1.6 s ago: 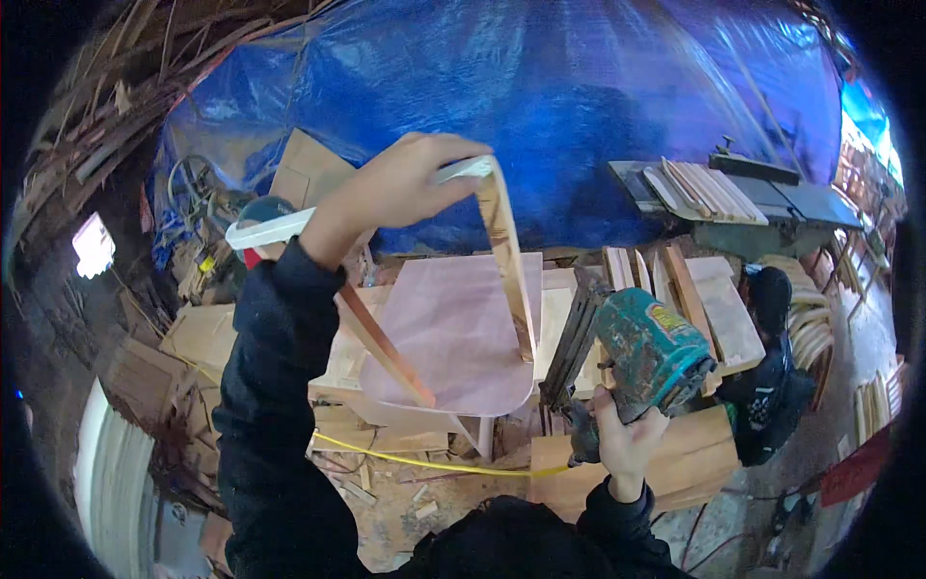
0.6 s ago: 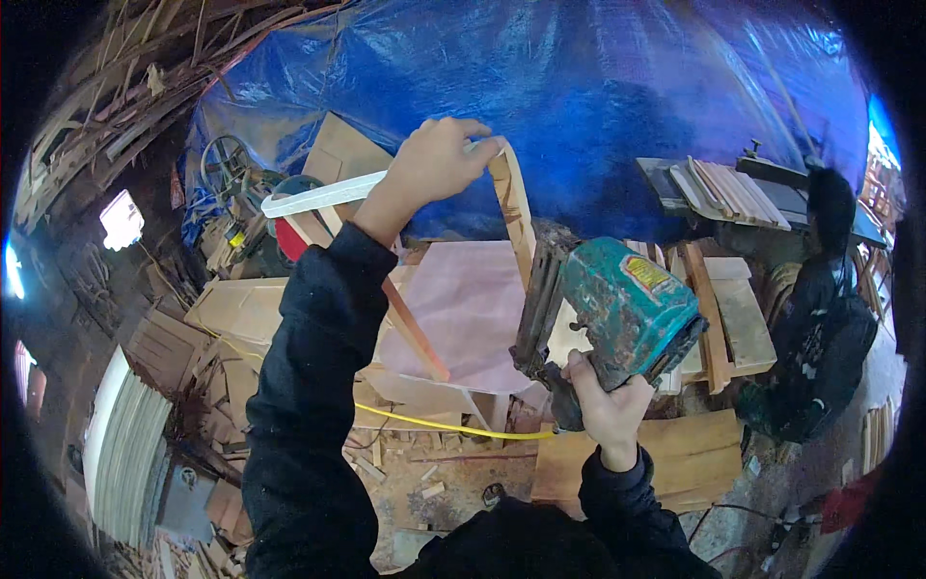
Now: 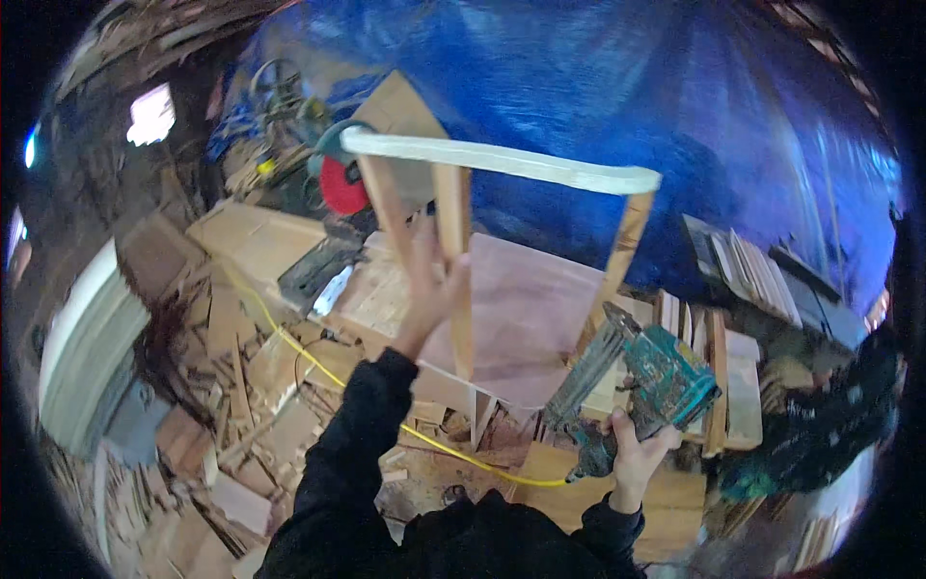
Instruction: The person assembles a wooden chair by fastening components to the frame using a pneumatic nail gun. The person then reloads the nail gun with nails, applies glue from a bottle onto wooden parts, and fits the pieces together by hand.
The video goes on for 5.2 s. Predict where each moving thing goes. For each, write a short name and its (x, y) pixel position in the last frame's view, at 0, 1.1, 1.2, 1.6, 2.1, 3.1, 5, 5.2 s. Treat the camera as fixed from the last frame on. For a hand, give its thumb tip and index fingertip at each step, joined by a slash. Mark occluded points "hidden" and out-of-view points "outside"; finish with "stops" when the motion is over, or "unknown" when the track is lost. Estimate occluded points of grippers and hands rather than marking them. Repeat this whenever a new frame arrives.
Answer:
wooden chair frame with plywood panel: (485, 282) (504, 317) (509, 315) (517, 307) (474, 269) (466, 187) (449, 168) (449, 169)
teal pneumatic nail gun: (637, 384) (571, 456) (558, 460) (545, 478) (556, 481) (565, 432) (511, 230) (512, 227)
left hand: (460, 255)/(437, 228) (475, 387)/(476, 369) (478, 388)/(480, 371) (456, 378)/(480, 362) (407, 352)/(431, 337) (447, 154)/(441, 139) (454, 143)/(456, 127) (453, 143)/(456, 128)
right hand: (614, 411)/(632, 398) (568, 459)/(582, 457) (549, 467)/(565, 464) (530, 487)/(549, 490) (548, 488)/(568, 487) (522, 444)/(541, 439) (485, 245)/(494, 241) (476, 248)/(494, 237)

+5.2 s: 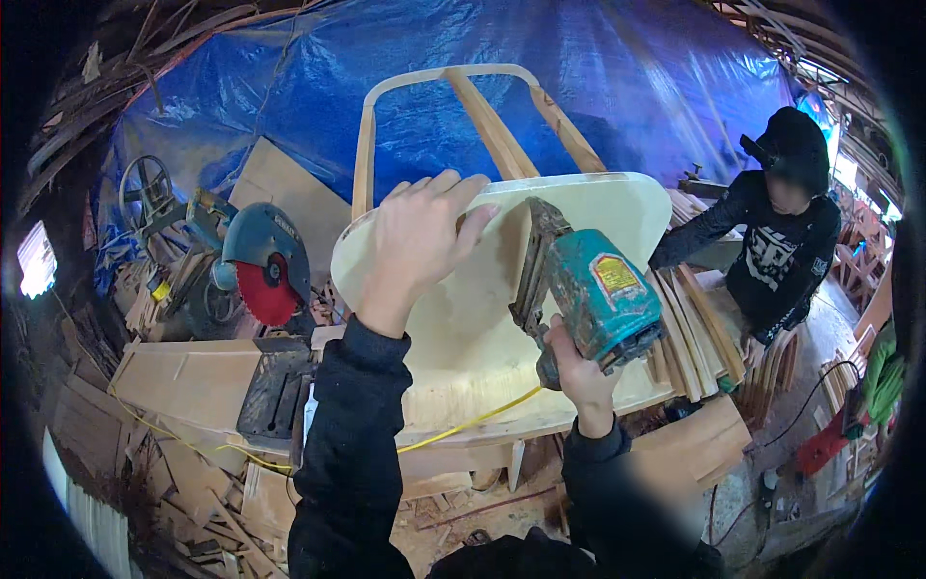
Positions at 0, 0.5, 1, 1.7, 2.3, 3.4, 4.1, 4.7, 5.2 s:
wooden chair frame with plywood panel: (492, 246) (490, 249) (490, 249) (489, 264) (580, 380) (514, 365) (520, 351) stops
teal pneumatic nail gun: (582, 292) (580, 294) (579, 294) (598, 373) (676, 493) (684, 505) (690, 444) (696, 471) (694, 474)
left hand: (490, 209)/(481, 186) (488, 211)/(478, 189) (486, 207)/(476, 186) (481, 240)/(468, 201) (509, 496)/(501, 469) (505, 449)/(494, 429) (529, 533)/(524, 499) (591, 520)/(609, 490) (523, 535)/(520, 537)
right hand: (547, 331)/(562, 311) (555, 323)/(559, 319) (544, 326)/(560, 308) (573, 399)/(574, 390) (664, 498)/(665, 495) (678, 518)/(684, 508) (715, 452)/(708, 432) (692, 490)/(688, 461) (698, 484)/(690, 473)

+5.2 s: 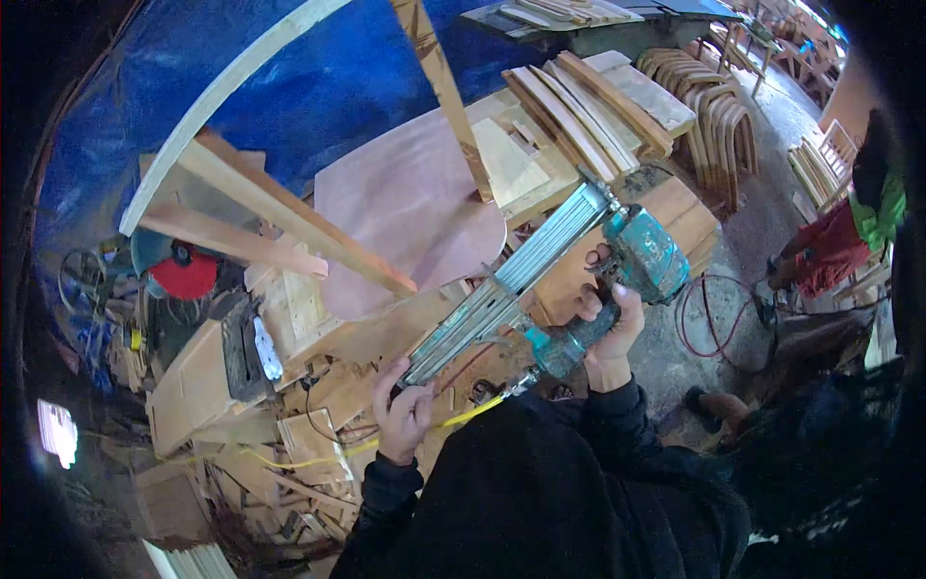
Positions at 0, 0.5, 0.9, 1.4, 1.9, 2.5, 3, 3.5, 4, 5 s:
teal pneumatic nail gun: (586, 275) (469, 340) (336, 344) (346, 259) (356, 262) stops
left hand: (434, 384)/(423, 387) (428, 459)/(420, 449) (351, 453)/(343, 448) (314, 338)/(311, 331) (393, 317)/(388, 299) (569, 353)/(570, 341) (580, 313)/(576, 311) (602, 346)/(597, 343) (582, 394)/(576, 390) (543, 420)/(537, 417)
right hand: (619, 287)/(606, 274) (513, 308)/(511, 312) (374, 325)/(374, 325) (387, 253)/(387, 252) (543, 392)/(551, 394) (694, 489)/(691, 488) (775, 526)/(776, 520) (781, 514)/(781, 512) (786, 509)/(788, 503) (787, 507)/(791, 500)

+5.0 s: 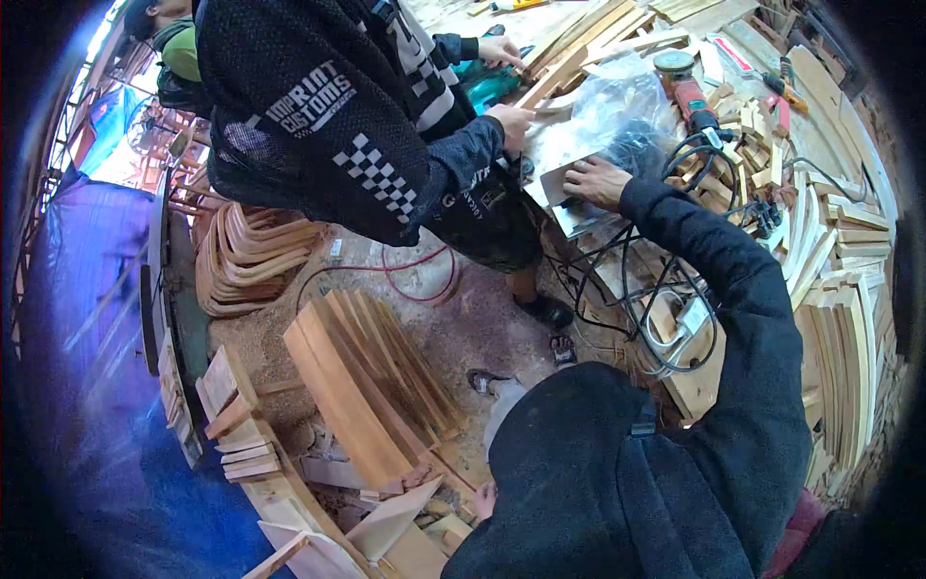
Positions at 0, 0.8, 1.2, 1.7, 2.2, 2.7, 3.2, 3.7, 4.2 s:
silver strip of nails: hidden (479, 332) (452, 508) (436, 538) outside outside outside outside outside
left hand: (492, 484)/(493, 484) (490, 474)/(486, 471) (452, 516)/(450, 512) (450, 545)/(456, 542) outside outside outside stops
right hand: (577, 192)/(568, 188) (487, 349)/(480, 336) (442, 504)/(440, 504) (440, 532)/(442, 533) outside outside outside outside outside

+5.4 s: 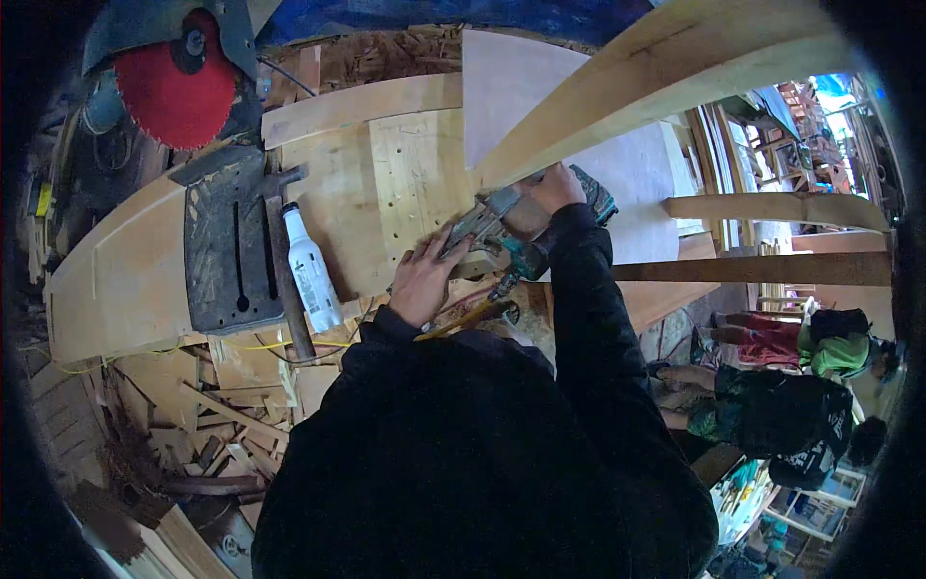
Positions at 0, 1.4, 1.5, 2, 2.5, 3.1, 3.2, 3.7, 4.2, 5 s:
silver strip of nails: (502, 200) (519, 192) (514, 190) (511, 192) (623, 119) (580, 169) (562, 169) (586, 166) (602, 190) (604, 189)
left hand: (441, 271)/(467, 237) (480, 259)/(489, 230) (493, 254)/(500, 226) (504, 247)/(505, 224) (527, 226)/(527, 201) (522, 219)/(528, 182) (488, 251)/(494, 216) (514, 230)/(516, 202) (541, 198)/(540, 168) (544, 197)/(539, 173)
right hand: (516, 184)/(548, 156) (564, 156)/(568, 159) (550, 163)/(558, 159) (531, 168)/(541, 157) (609, 110)/(617, 115) (610, 152)/(614, 149) (586, 150)/(591, 146) (614, 156)/(621, 150) (636, 183)/(644, 176) (637, 181)/(645, 174)

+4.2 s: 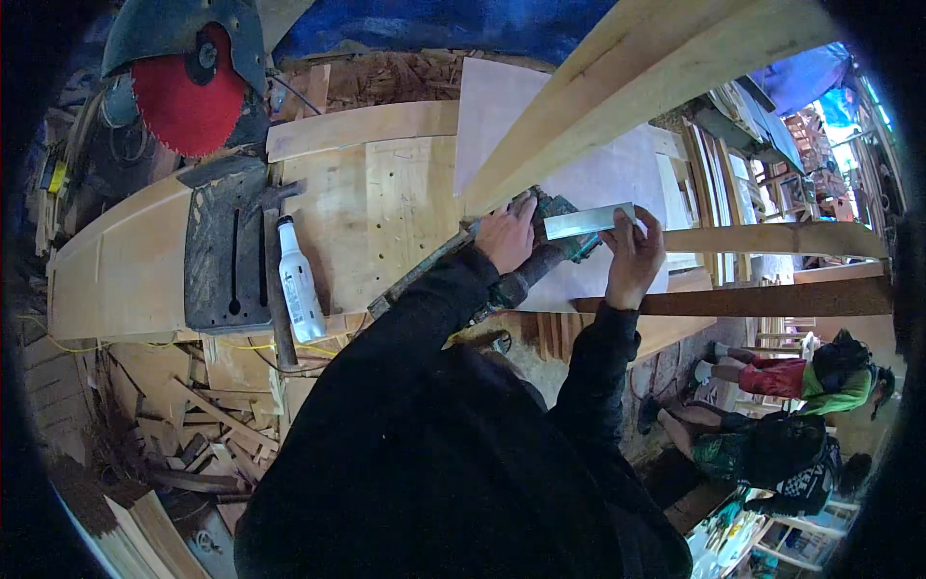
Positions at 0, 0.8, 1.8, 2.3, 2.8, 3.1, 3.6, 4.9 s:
silver strip of nails: (587, 221) (589, 220) (503, 218) (500, 220) (504, 219) (505, 219) (505, 220) hidden
left hand: (530, 227)/(531, 198) (532, 226)/(529, 202) (460, 269)/(449, 244) (459, 268)/(449, 244) (459, 269)/(449, 244) (458, 271)/(449, 244) (460, 269)/(449, 243) (448, 283)/(449, 245)
right hand: (621, 214)/(631, 208) (623, 213)/(633, 206) (527, 202)/(532, 187) (527, 197)/(527, 179) (537, 205)/(533, 182) (540, 206)/(541, 196) (537, 205)/(537, 198) (566, 257)/(569, 260)

